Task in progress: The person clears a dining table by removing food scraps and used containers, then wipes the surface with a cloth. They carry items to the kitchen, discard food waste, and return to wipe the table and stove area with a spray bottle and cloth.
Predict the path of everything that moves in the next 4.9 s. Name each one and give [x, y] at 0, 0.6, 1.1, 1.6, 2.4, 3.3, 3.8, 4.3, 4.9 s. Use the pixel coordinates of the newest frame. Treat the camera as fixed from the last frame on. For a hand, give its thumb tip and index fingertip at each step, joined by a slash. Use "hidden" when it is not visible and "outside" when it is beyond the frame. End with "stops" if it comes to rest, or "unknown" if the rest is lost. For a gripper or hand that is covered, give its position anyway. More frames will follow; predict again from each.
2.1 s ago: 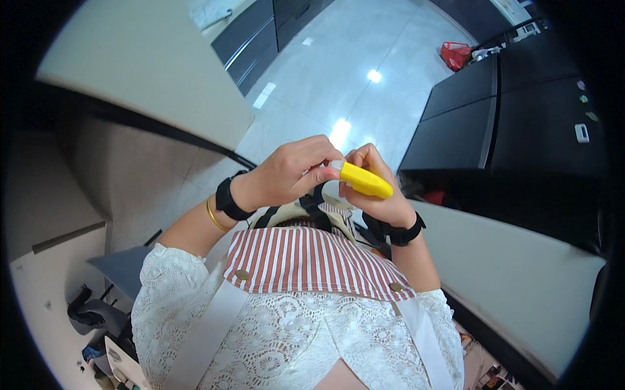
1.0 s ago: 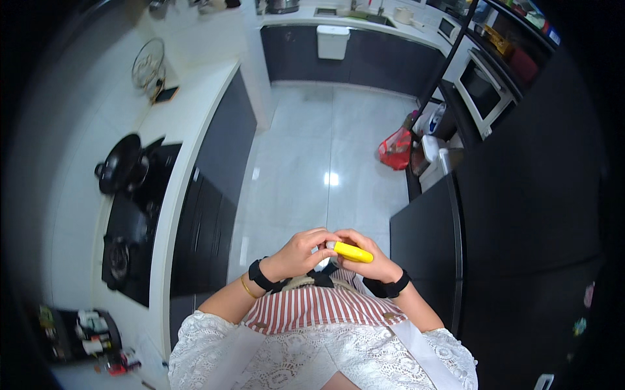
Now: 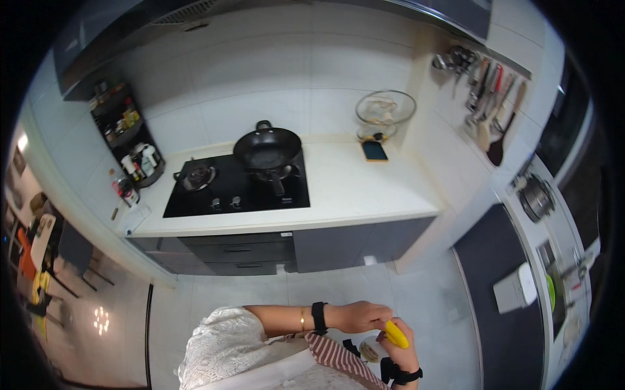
spray bottle with yellow trigger head: [382, 342] [374, 293] [386, 276] [399, 294] outside [524, 366] [537, 370] [539, 379] hidden
black wok with long handle: [267, 149] [267, 149] [267, 147] [279, 149] [482, 282] [559, 283] [573, 320] hidden hidden
left hand: [383, 327]/[383, 322] [356, 269]/[355, 272] [273, 178]/[275, 185] [270, 188]/[266, 196] [424, 312]/[422, 310] [531, 295]/[531, 293] [549, 320]/[549, 319] [552, 341]/[553, 340] [550, 364]/[550, 359]
right hand: [380, 338]/[383, 327] [369, 292]/[364, 281] [382, 271]/[380, 260] [402, 289]/[405, 278] outside/[465, 383] [526, 364]/[530, 360] [539, 369]/[542, 367] [541, 382]/[544, 382] unknown

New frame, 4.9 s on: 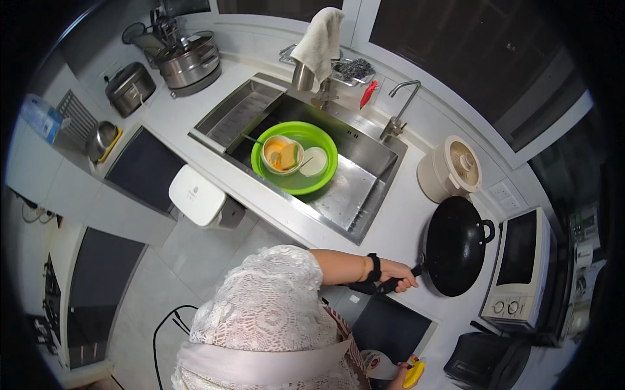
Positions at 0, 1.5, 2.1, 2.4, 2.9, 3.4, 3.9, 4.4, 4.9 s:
spray bottle with yellow trigger head: [389, 369] [193, 281] [90, 286] [69, 294] [48, 319] [46, 310] [43, 290] [26, 249] [29, 279]
left hand: [418, 286]/[408, 280] [176, 272]/[179, 269] [82, 287]/[85, 298] [63, 297]/[68, 305] [46, 323]/[47, 320] [42, 311]/[41, 308] [39, 291]/[37, 286] [63, 334]/[64, 333] [70, 342]/[71, 341]
right hand: [407, 364]/[419, 359] [192, 283]/[186, 272] [92, 290]/[87, 288] [71, 297]/[67, 296] [52, 320]/[47, 318] [49, 311]/[46, 308] [43, 287]/[41, 286] unknown

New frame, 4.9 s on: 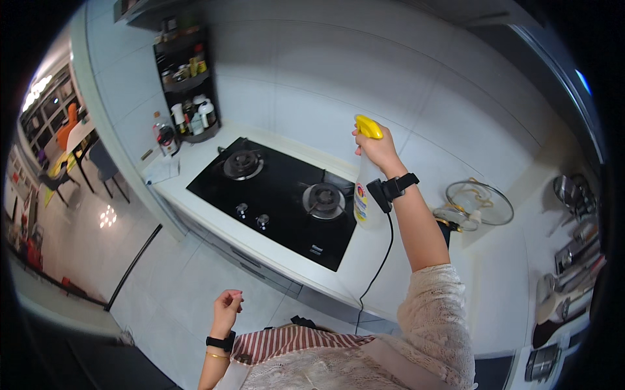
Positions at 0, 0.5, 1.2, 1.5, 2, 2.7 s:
spray bottle with yellow trigger head: [366, 183] [345, 191] [369, 291] [394, 304] [385, 336] [326, 286]
left hand: [239, 295]/[241, 295] [230, 303]/[232, 303] [244, 305]/[245, 305] [243, 305]/[244, 305] [260, 305]/[261, 305] [240, 322]/[241, 322]
right hand: [359, 134]/[358, 130] [345, 133]/[348, 136] [379, 260]/[377, 246] [412, 271]/[411, 264] [393, 314]/[394, 311] [321, 248]/[325, 244]

